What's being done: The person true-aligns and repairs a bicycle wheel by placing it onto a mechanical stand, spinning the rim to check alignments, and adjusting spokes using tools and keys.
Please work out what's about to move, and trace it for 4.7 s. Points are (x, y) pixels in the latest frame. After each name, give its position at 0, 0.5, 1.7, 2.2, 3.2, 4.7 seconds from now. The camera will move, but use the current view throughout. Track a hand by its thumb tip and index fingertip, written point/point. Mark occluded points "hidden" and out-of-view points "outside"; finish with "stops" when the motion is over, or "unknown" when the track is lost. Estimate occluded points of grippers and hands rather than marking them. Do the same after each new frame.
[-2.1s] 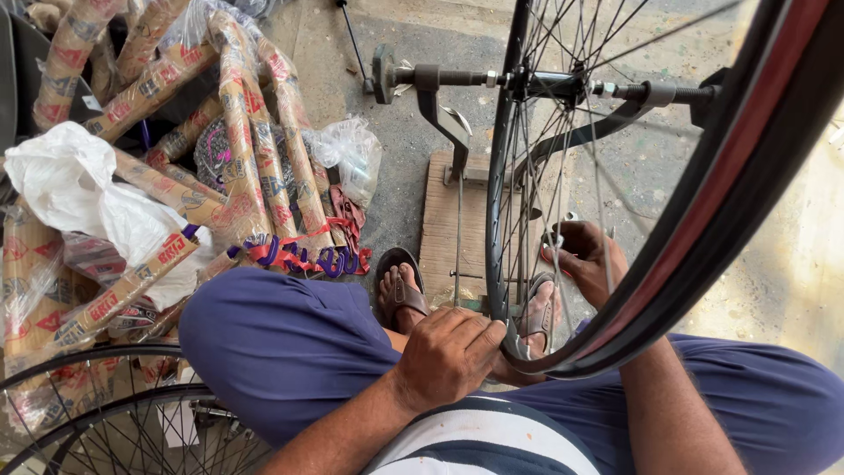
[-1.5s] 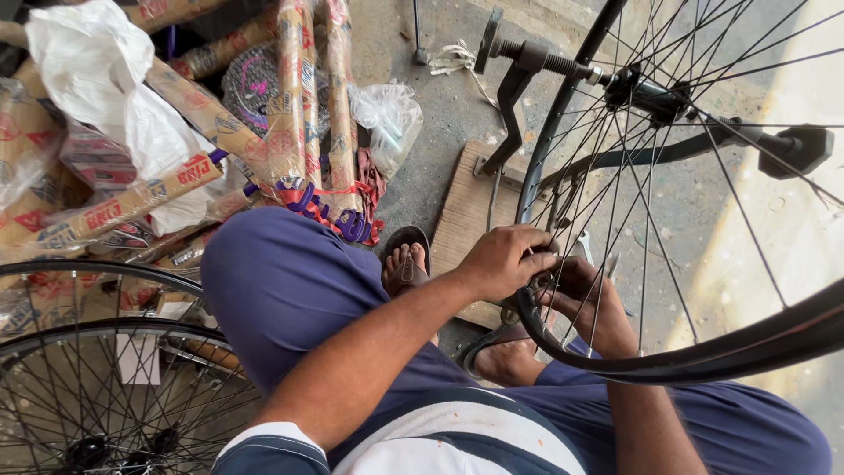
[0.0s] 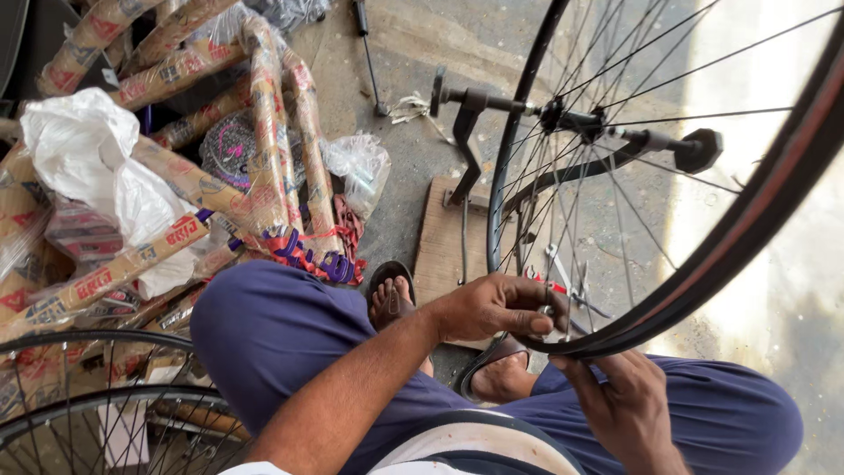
small round metal spoke key: (545, 314) (518, 295) (528, 297) (530, 303) hidden (517, 286)
left hand: (541, 323)/(562, 315) (529, 311)/(524, 291) (544, 306)/(522, 277) (551, 327)/(527, 312) (517, 251)/(507, 243) (531, 304)/(519, 290)
right hand: (563, 359)/(564, 348) (561, 357)/(566, 343) (538, 351)/(537, 341) (550, 358)/(552, 348) (524, 311)/(516, 287) (524, 346)/(530, 328)

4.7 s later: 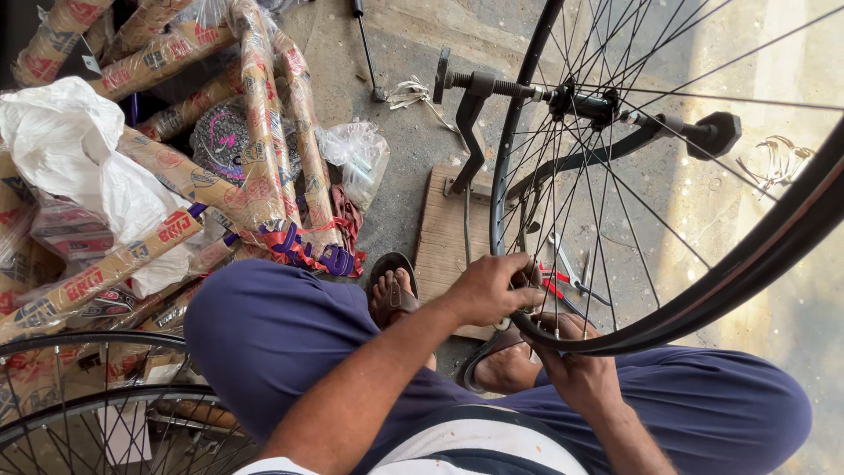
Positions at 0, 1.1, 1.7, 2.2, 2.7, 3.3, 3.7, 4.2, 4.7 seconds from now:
small round metal spoke key: (524, 278) (524, 290) (532, 289) (559, 319) (510, 275) (555, 242) (555, 244) (554, 263) (544, 290)
left hand: (538, 296)/(526, 282) (533, 297)/(530, 292) (551, 311)/(520, 288) (551, 320)/(567, 309) (514, 290)/(506, 260) (538, 339)/(542, 316) (521, 338)/(525, 311) (545, 350)/(542, 316) (514, 329)/(516, 303)
right hand: (532, 339)/(538, 321) (564, 356)/(569, 339) (556, 353)/(555, 335) (592, 356)/(597, 338) (518, 287)/(512, 262) (549, 252)/(558, 237) (550, 253)/(555, 237) (561, 252)/(550, 246) (540, 285)/(532, 289)

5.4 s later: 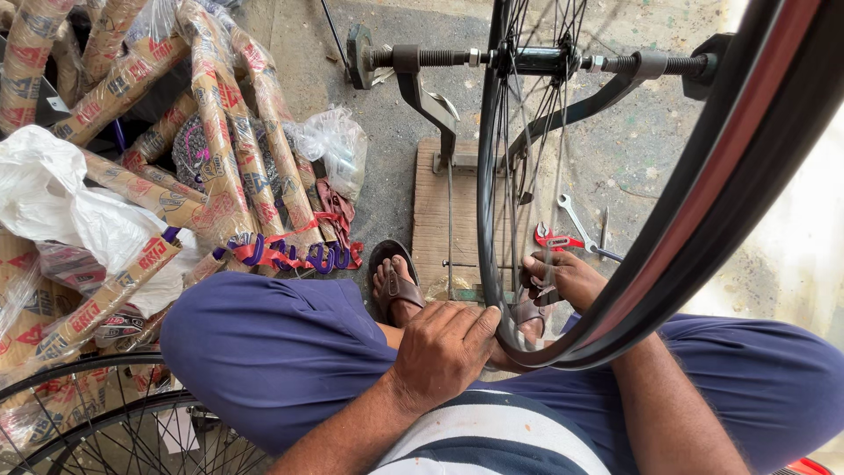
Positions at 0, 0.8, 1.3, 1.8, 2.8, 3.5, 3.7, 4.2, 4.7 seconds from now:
black spoked bicycle wheel with red rim tape: (547, 66) (567, 47) (561, 49) (564, 49) (562, 48) (569, 47) (568, 45) (563, 50) (542, 58)
small round metal spoke key: (530, 274) (522, 257) (516, 258) (511, 264) (515, 271) (513, 256) (508, 265) (514, 273) (521, 284)
left hand: (495, 337)/(493, 311) (523, 227)/(494, 169) (524, 239)/(501, 184) (527, 245)/(506, 187) (530, 248)/(509, 190) (511, 227)/(513, 218) (521, 251)/(516, 240) (535, 264)/(510, 236) (531, 315)/(537, 298)
right hand: (525, 259)/(521, 278) (522, 243)/(520, 235) (513, 264)/(509, 254) (497, 273)/(514, 267) (515, 282)/(522, 262) (513, 270)/(517, 249) (517, 274)/(517, 254) (508, 311)/(517, 292) (533, 328)/(533, 319)

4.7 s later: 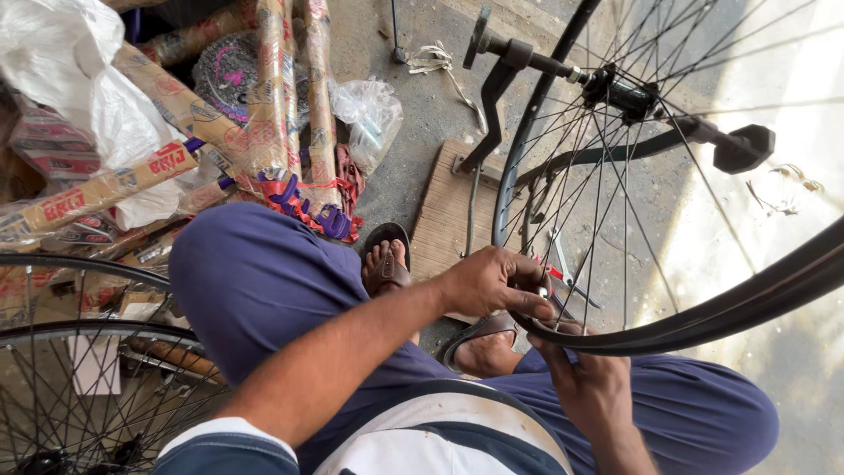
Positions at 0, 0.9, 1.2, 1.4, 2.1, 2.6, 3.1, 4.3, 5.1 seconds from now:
black spoked bicycle wheel with red rim tape: (625, 99) (627, 101) (626, 104) (626, 101) (624, 103) (627, 104) (625, 104) (682, 105) (621, 110)
small round metal spoke key: (542, 292) (527, 286) (530, 279) (547, 304) (539, 289) (520, 277) (517, 276) (538, 239) (541, 243)
left hand: (550, 320)/(549, 308) (536, 304)/(522, 285) (554, 296)/(528, 270) (562, 318)/(558, 299) (521, 247)/(521, 240) (524, 255)/(525, 243) (524, 254)/(524, 246) (617, 367)/(601, 329) (505, 328)/(512, 303)
right hand: (542, 334)/(543, 326) (569, 346)/(573, 332) (560, 347)/(560, 337) (624, 351)/(619, 336) (552, 300)/(553, 287) (519, 280)/(519, 261) (524, 275)/(522, 263) (539, 245)/(542, 237) (551, 244)/(556, 234)

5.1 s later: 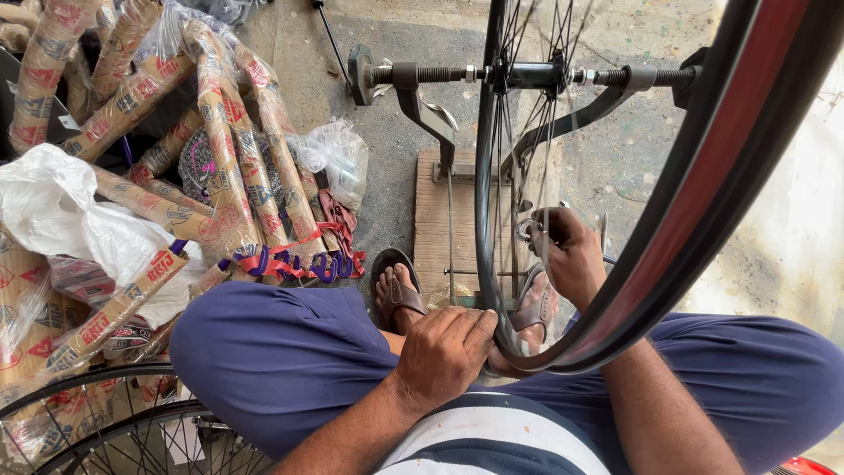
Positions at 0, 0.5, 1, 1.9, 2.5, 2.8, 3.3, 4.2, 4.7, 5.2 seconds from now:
black spoked bicycle wheel with red rim tape: (543, 79) (542, 79) (543, 80) (545, 71) (553, 67) (554, 65) (548, 66) (555, 67) (556, 66) (544, 72)
small round metal spoke key: (526, 231) (526, 231) (530, 230) (514, 254) (502, 272) (510, 266) (546, 244) (504, 269) (515, 268) (524, 293)
left hand: (492, 338)/(491, 312) (498, 344)/(497, 312) (492, 326)/(491, 301) (495, 274)/(500, 248) (515, 249)/(497, 203) (512, 250)/(495, 202) (508, 242)/(506, 215) (518, 249)/(501, 204) (518, 252)/(500, 206) (520, 268)/(513, 236)
right hand: (536, 230)/(541, 217) (534, 232)/(539, 221) (535, 232)/(541, 222) (516, 267)/(511, 255) (500, 274)/(505, 272) (488, 270)/(520, 260) (550, 255)/(551, 233) (500, 273)/(513, 254) (489, 267)/(501, 266) (511, 296)/(512, 276)

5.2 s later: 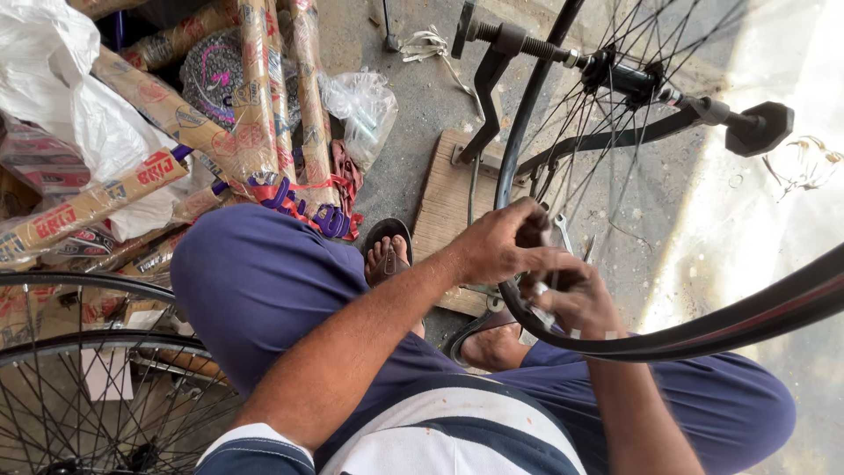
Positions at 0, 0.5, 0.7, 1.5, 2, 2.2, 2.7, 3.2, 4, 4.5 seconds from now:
small round metal spoke key: (538, 288) (536, 260) (518, 267) (516, 255) (556, 235) (557, 233) (555, 234) (526, 263) (531, 271) (537, 277)
left hand: (562, 261)/(544, 231) (535, 238)/(533, 229) (536, 241)/(534, 232) (541, 245)/(525, 225) (528, 323)/(529, 305) (509, 323)/(514, 299) (511, 323)/(515, 300) (532, 331)/(520, 296) (542, 269)/(532, 260) (556, 303)/(554, 286)
right hand: (527, 288)/(528, 270) (540, 262)/(536, 250) (518, 276)/(520, 261) (518, 263)/(514, 241) (561, 236)/(564, 228) (565, 232)/(570, 227) (558, 234)/(563, 227) (530, 263)/(524, 245) (530, 284)/(529, 269) (543, 335)/(547, 321)

